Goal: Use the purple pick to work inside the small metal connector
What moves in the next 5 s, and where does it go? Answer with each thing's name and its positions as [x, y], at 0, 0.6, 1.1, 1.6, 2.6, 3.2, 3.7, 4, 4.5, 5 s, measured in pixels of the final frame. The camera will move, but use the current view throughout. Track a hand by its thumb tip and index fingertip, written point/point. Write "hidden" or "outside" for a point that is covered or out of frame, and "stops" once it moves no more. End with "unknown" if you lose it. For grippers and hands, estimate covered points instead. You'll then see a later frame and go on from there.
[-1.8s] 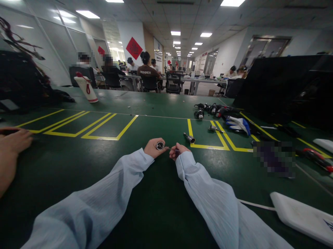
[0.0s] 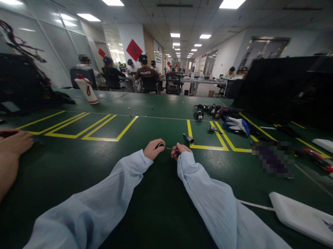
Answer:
small round metal connector: [161, 145] [160, 165] [145, 170] [146, 169] [148, 171] [140, 163] [150, 163] [153, 166] [153, 163] [164, 166]
purple-handled pick: [176, 151] [175, 157] [192, 173] [193, 173] [194, 173] [195, 173] [190, 185] [188, 186] [191, 186] [195, 180]
left hand: [164, 147]/[164, 149] [165, 164]/[167, 166] [165, 181]/[166, 184] [165, 180]/[167, 183] [170, 192]/[167, 186] [165, 182]/[159, 178] [154, 169]/[156, 162] [156, 172]/[159, 164] [159, 171]/[162, 157] [164, 172]/[166, 157]
right hand: [175, 142]/[173, 149] [174, 147]/[174, 155] [194, 157]/[195, 169] [269, 154]/[273, 156] [186, 170]/[186, 172] [186, 170]/[185, 169] [186, 171]/[182, 186] [182, 175]/[180, 190] [185, 171]/[185, 187] [192, 174]/[184, 179]

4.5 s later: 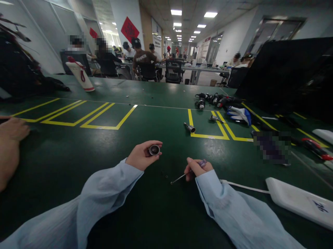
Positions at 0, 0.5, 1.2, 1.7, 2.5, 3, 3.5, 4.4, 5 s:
small round metal connector: [153, 150] [164, 152] [162, 160] [158, 178] [148, 177] [163, 166] [164, 170] [161, 170] [156, 162]
purple-handled pick: [191, 172] [196, 166] [187, 183] [201, 173] [189, 176] [193, 172] [193, 187] [203, 190] [185, 174]
left hand: [160, 157]/[162, 145] [164, 158]/[166, 144] [167, 158]/[168, 151] [160, 179]/[169, 176] [152, 178]/[163, 177] [162, 167]/[168, 159] [168, 172]/[171, 166] [165, 171]/[170, 164] [161, 161]/[163, 157]
right hand: [185, 157]/[186, 172] [193, 159]/[185, 165] [179, 180]/[171, 178] [199, 165]/[192, 180] [182, 168]/[181, 182] [194, 161]/[189, 175] [185, 186]/[178, 189] [193, 183]/[185, 186] [179, 168]/[177, 176]

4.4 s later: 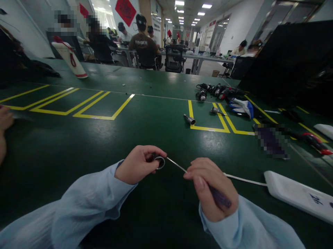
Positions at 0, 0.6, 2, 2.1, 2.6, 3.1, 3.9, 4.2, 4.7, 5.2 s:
small round metal connector: [159, 163] [153, 154] [162, 154] [162, 155] [160, 160] [160, 160] [161, 161] stops
purple-handled pick: [203, 185] [183, 166] [191, 166] [191, 167] [186, 174] [185, 180] [187, 181] [188, 180] [190, 167] [189, 174]
left hand: [163, 163]/[167, 157] [158, 154]/[161, 149] [165, 159]/[164, 148] [166, 160]/[165, 149] [164, 158]/[165, 154] [163, 158]/[166, 155] [165, 158]/[167, 155] [165, 159]/[167, 155] [164, 161]/[166, 154] [165, 160]/[165, 153]
right hand: [192, 177]/[184, 180] [177, 161]/[174, 169] [188, 161]/[179, 167] [185, 164]/[177, 168] [179, 174]/[172, 173] [177, 178]/[170, 177] [179, 179]/[171, 180] [180, 177]/[173, 179] [185, 161]/[177, 168] [181, 172]/[174, 173]

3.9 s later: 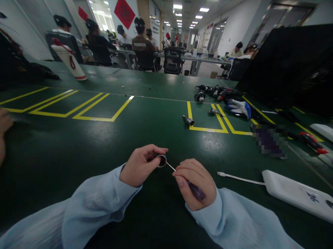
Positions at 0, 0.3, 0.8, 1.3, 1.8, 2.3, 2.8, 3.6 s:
purple-handled pick: [187, 181] [188, 180] [189, 167] [189, 174] [185, 183] stops
right hand: [179, 179]/[171, 180] [180, 177]/[173, 179] [184, 162]/[177, 168] [181, 172]/[174, 173] [177, 180]/[171, 179] stops

